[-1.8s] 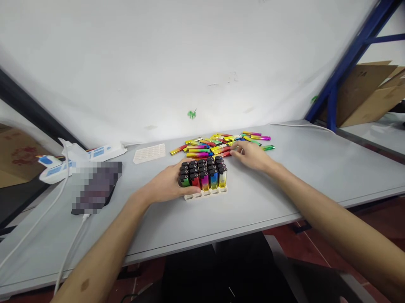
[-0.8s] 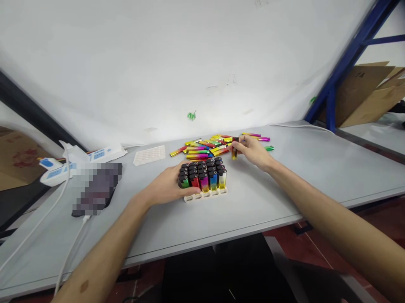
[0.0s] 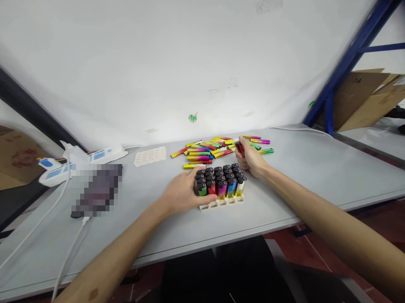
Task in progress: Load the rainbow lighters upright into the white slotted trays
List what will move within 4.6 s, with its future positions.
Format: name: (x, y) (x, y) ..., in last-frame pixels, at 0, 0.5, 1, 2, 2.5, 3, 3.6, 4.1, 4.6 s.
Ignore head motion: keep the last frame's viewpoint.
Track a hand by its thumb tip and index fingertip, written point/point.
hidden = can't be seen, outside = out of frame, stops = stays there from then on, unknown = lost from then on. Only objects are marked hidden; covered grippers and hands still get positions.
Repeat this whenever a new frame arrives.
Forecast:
red and gold lighter: (241, 150) (241, 150) (241, 149) (236, 146) (204, 192) stops
magenta and gold lighter: (199, 157) (199, 157) (199, 157) (199, 157) (199, 157) (199, 157) (199, 157) (205, 154) (231, 143)
left hand: (217, 198)/(208, 171) (215, 191)/(206, 169) (213, 195)/(206, 168) (207, 209)/(203, 181) unknown
right hand: (238, 136)/(244, 154) (238, 138)/(245, 154) (239, 137)/(245, 155) (237, 139)/(237, 143) (205, 194)/(207, 189) (207, 164)/(214, 170) (209, 163)/(206, 156) (212, 154)/(213, 152) (228, 131)/(225, 144)

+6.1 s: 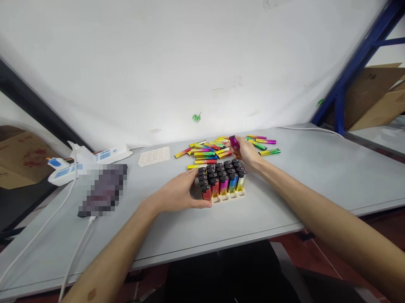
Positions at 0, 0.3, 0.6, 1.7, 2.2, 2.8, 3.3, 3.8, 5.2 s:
magenta and gold lighter: (235, 145) (238, 142) (235, 166) (217, 191) stops
green and gold lighter: hidden hidden hidden hidden (221, 152) (236, 141) (237, 145) (236, 146) (227, 189)
left hand: (213, 206)/(208, 180) (214, 206)/(211, 176) (213, 204)/(210, 178) (219, 203)/(212, 174) (222, 205)/(215, 174) (219, 201)/(214, 173) (220, 203)/(214, 173) stops
right hand: (234, 134)/(230, 147) (238, 136)/(240, 142) (239, 162)/(243, 155) (216, 147)/(218, 151) (219, 155)/(219, 153) (229, 138)/(230, 139) (236, 136)/(240, 152) (236, 134)/(239, 153) (227, 190)/(229, 180)

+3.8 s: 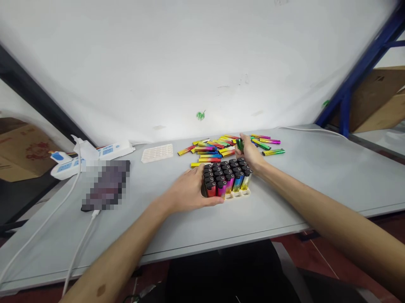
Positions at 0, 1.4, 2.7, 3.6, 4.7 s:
white slotted tray filled with lighters: (227, 181) (226, 181) (233, 189) (236, 189) (238, 189)
red and gold lighter: (211, 189) (212, 190) (212, 198) (219, 200) (220, 199)
magenta and gold lighter: (221, 189) (221, 189) (223, 198) (230, 199) (231, 198)
green and gold lighter: (240, 145) (231, 187) (235, 199) (240, 199) (242, 199)
blue and gold lighter: hidden hidden (220, 152) (249, 145) (246, 146)
left hand: (224, 201)/(218, 173) (224, 202)/(218, 174) (225, 211)/(223, 181) (233, 213)/(223, 182) (234, 211)/(223, 185)
right hand: (240, 133)/(243, 152) (232, 188)/(233, 179) (222, 157)/(218, 155) (242, 133)/(241, 136) (243, 134)/(246, 149)

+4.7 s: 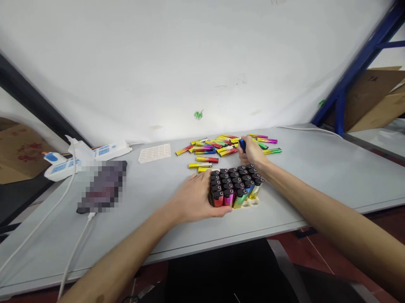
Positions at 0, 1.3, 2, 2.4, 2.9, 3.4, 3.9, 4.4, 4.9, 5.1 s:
white slotted tray filled with lighters: (235, 189) (229, 185) (245, 201) (243, 198) (218, 172) (214, 168) stops
red and gold lighter: (218, 199) (213, 195) (223, 213) (222, 207) (202, 180) stops
magenta and gold lighter: (228, 198) (223, 194) (234, 213) (233, 207) (211, 178) (209, 173) stops
green and gold lighter: (239, 199) (234, 195) (248, 213) (246, 209) (221, 178) (218, 173) stops
blue and gold lighter: (243, 146) (246, 192) (261, 212) (258, 208) (230, 176) (226, 172) stops
silver and gold lighter: (206, 169) (206, 169) (206, 169) (221, 159) (243, 145) (245, 147) (243, 148) (243, 148) (248, 147) (253, 156)
left hand: (232, 211)/(221, 184) (226, 206)/(220, 177) (236, 226)/(227, 199) (234, 222)/(222, 194) (215, 186)/(206, 167) (213, 182)/(201, 163) stops
right hand: (241, 134)/(244, 149) (251, 191)/(251, 183) (218, 166)/(218, 166) (223, 157)/(226, 156) (237, 135)/(238, 142) (243, 128)/(241, 149) (240, 135)/(244, 150) (239, 136)/(243, 150) (245, 137)/(243, 150) (248, 153)/(250, 160)

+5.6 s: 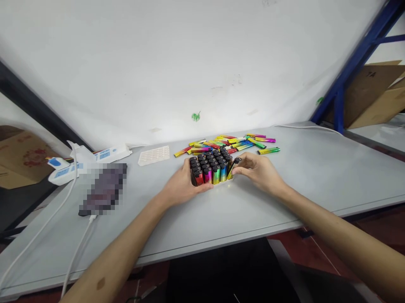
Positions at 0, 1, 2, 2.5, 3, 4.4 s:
white slotted tray filled with lighters: (211, 170) (191, 179) (149, 165) (146, 151) stops
white slotted tray: (154, 156) (154, 156) (195, 132) (220, 174) (221, 176) (220, 181)
red and gold lighter: (199, 178) (175, 190) hidden hidden hidden hidden
magenta and gold lighter: (207, 175) (184, 187) hidden hidden hidden hidden
green and gold lighter: (216, 174) (194, 186) hidden hidden hidden hidden
blue and gold lighter: (223, 173) (203, 183) hidden hidden hidden hidden
silver and gold lighter: (232, 169) (211, 180) hidden hidden hidden hidden
left hand: (214, 185)/(199, 161) (188, 193)/(177, 178) (148, 175)/(128, 163) (147, 155)/(131, 147) (145, 150)/(124, 141) (218, 187)/(213, 180)
right hand: (231, 170)/(236, 169) (196, 144)/(199, 150) (212, 139)/(213, 141) (228, 170)/(229, 170) (200, 165)/(206, 166) unknown

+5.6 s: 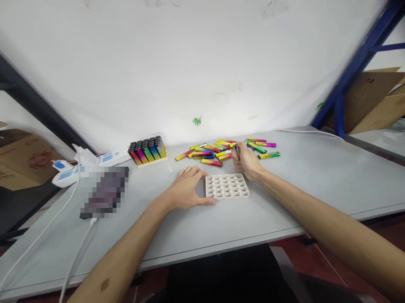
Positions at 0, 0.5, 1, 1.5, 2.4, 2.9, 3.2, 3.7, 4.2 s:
silver and gold lighter: (237, 152) (220, 163) (212, 170) (211, 172) stops
red and gold lighter: hidden hidden hidden hidden (223, 155) (235, 152) (244, 145) (242, 150) (241, 148)
right hand: (235, 141)/(240, 157) (217, 158)/(220, 159) (211, 171)/(213, 165) (209, 174)/(212, 170) (221, 154)/(225, 154) (229, 138)/(228, 152) (239, 129)/(238, 144) (239, 130)/(236, 147) (238, 139)/(244, 152)

